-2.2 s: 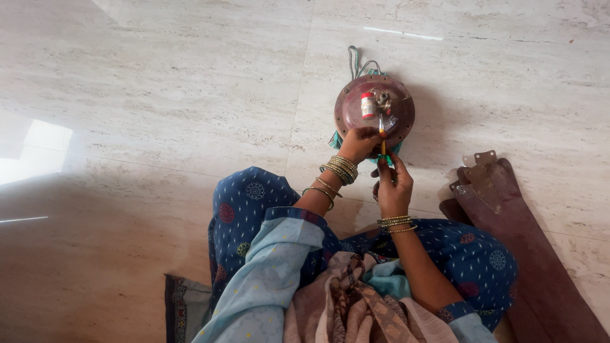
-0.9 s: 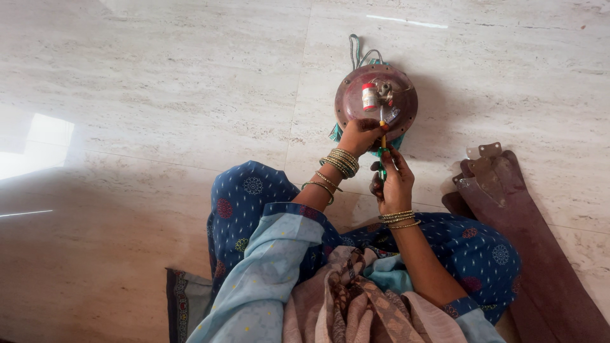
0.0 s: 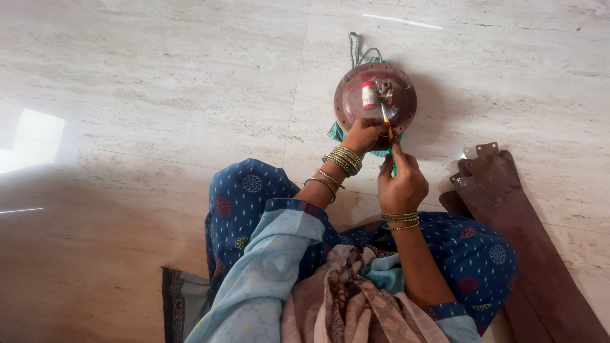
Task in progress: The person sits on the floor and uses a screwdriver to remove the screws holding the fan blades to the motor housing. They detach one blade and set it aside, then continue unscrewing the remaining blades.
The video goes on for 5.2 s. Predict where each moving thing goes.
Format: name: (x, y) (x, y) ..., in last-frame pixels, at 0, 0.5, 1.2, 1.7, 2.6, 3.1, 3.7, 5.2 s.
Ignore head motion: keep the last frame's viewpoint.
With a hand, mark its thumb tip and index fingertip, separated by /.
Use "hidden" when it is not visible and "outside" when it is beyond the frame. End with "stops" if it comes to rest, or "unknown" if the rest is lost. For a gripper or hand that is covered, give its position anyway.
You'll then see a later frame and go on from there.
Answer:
right hand: (390, 158)/(395, 138) (387, 154)/(396, 138) (384, 149)/(384, 146) (387, 147)/(387, 141) (387, 146)/(384, 147) (382, 147)/(381, 148) (393, 145)/(392, 149) (385, 155)/(388, 146)

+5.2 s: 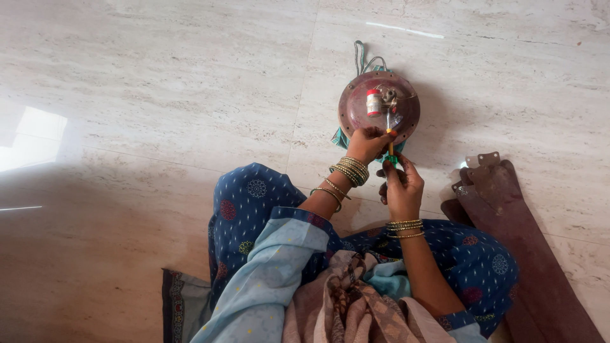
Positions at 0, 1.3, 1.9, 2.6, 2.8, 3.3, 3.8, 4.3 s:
right hand: (386, 161)/(388, 153) (389, 153)/(389, 153) (391, 151)/(382, 157) (391, 162)/(386, 162) (384, 167)/(385, 163) (388, 165)/(382, 163) stops

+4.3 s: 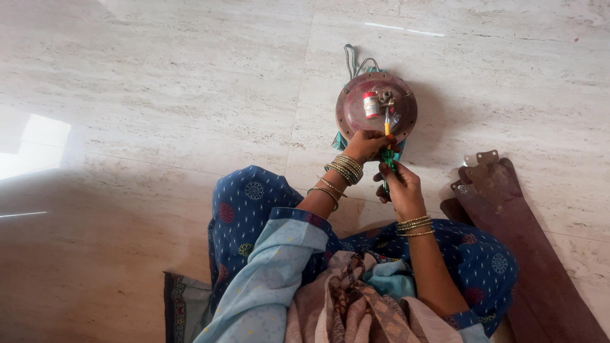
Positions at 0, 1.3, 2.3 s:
right hand: (383, 164)/(378, 165) (385, 170)/(401, 156) (386, 162)/(395, 145)

